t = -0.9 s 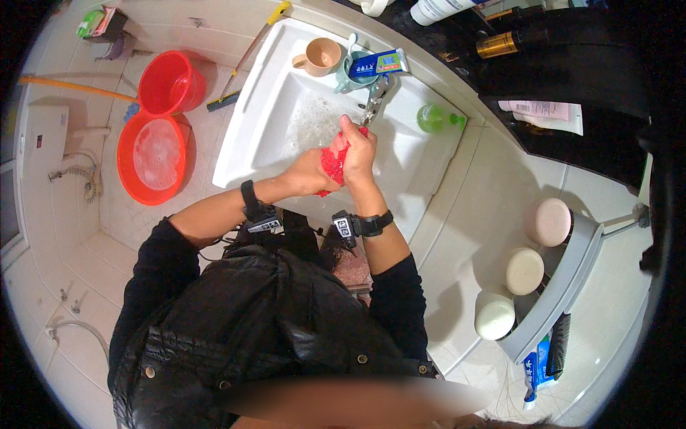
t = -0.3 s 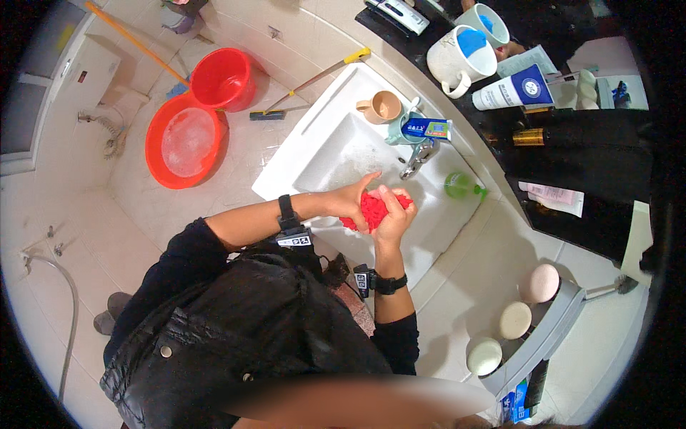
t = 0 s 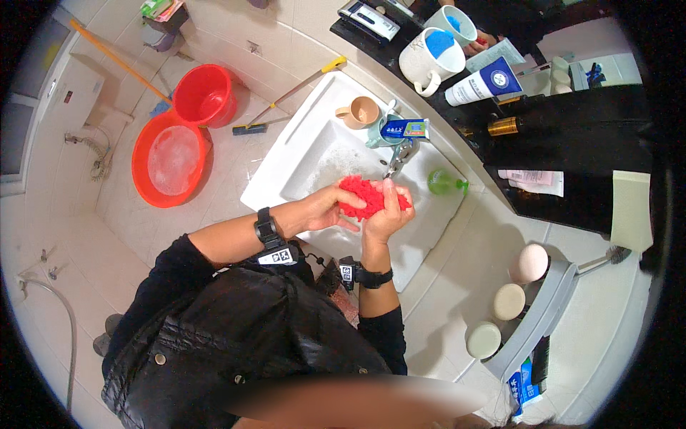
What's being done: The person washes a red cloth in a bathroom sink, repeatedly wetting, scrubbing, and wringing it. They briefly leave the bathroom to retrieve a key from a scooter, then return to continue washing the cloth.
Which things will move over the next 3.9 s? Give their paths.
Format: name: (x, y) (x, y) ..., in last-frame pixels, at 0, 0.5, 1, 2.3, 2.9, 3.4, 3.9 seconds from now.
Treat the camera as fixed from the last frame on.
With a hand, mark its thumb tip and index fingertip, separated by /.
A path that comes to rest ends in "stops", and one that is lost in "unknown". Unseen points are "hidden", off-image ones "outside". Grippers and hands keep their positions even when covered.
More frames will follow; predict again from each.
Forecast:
red shaggy cloth: (368, 197) (360, 211) (369, 195) (314, 194) (255, 185) (231, 191) (223, 208)
left hand: (365, 201)/(366, 180) (365, 222)/(370, 213) (348, 242)/(353, 237) (313, 178)/(313, 174) (241, 167)/(250, 170) (215, 176)/(221, 178) (206, 196)/(215, 196)
right hand: (391, 182)/(385, 189) (377, 173)/(365, 183) (362, 159)/(366, 187) (341, 195)/(333, 182) (354, 200)/(360, 185) (362, 197)/(364, 186) (367, 190)/(370, 184)

